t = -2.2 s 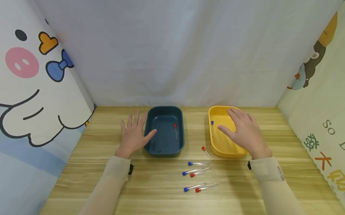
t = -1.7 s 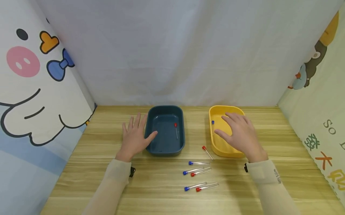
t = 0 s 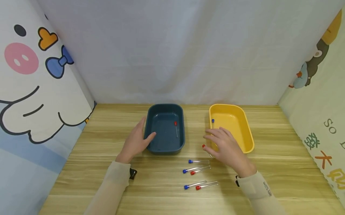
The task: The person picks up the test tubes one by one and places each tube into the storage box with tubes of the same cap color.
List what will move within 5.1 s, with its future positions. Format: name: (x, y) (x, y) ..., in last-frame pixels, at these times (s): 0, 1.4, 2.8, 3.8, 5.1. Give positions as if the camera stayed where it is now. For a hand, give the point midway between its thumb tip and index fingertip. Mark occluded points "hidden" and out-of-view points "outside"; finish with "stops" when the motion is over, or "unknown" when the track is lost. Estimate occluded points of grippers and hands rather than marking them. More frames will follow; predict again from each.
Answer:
right hand: (200, 140) (195, 153) (195, 167) (194, 169) (193, 163)

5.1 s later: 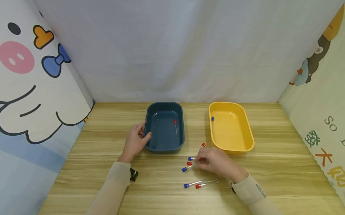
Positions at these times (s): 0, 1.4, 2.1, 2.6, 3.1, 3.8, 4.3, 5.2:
clear test tube with red cap: (196, 164) (188, 137) (178, 126) (173, 125) (170, 125) (166, 125) (161, 126) (160, 129)
right hand: (192, 162) (184, 138) (174, 127) (169, 126) (166, 126) (162, 125) (158, 125) (158, 128)

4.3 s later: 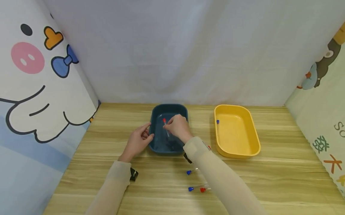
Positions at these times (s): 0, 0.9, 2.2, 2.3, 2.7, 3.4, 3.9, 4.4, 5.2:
clear test tube with red cap: (167, 128) (165, 130) (159, 135) stops
right hand: (163, 127) (162, 129) (158, 131) (157, 131) (157, 131) (156, 128) (164, 125) (176, 120) (185, 122)

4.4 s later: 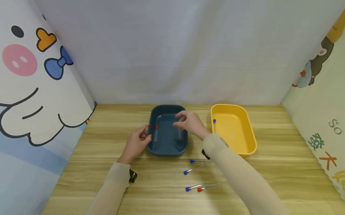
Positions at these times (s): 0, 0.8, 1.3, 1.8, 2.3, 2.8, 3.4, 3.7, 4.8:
clear test tube with red cap: (209, 187) (209, 187) (209, 187) (209, 187) (209, 187) (209, 187) (209, 187) (210, 184) (210, 177)
right hand: (172, 120) (182, 122) (191, 131) (199, 148) (205, 162) (205, 175) (207, 181) (207, 182) (208, 178)

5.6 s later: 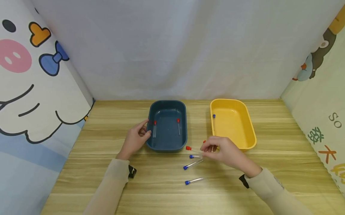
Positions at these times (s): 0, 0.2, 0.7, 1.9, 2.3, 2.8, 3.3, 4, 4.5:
clear test tube with red cap: (197, 151) (195, 144) (189, 132) (171, 109) (165, 110) (164, 114) (163, 118) (161, 122) (159, 127)
right hand: (198, 151) (196, 145) (189, 135) (169, 113) (163, 113) (162, 116) (161, 119) (159, 123) (158, 126)

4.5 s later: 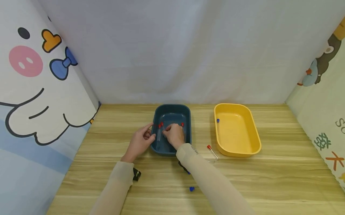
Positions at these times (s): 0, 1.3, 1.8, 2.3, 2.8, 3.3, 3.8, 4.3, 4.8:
right hand: (162, 129) (161, 129) (165, 126) (173, 123) (183, 122) (193, 127) (203, 136) (211, 148) (212, 152)

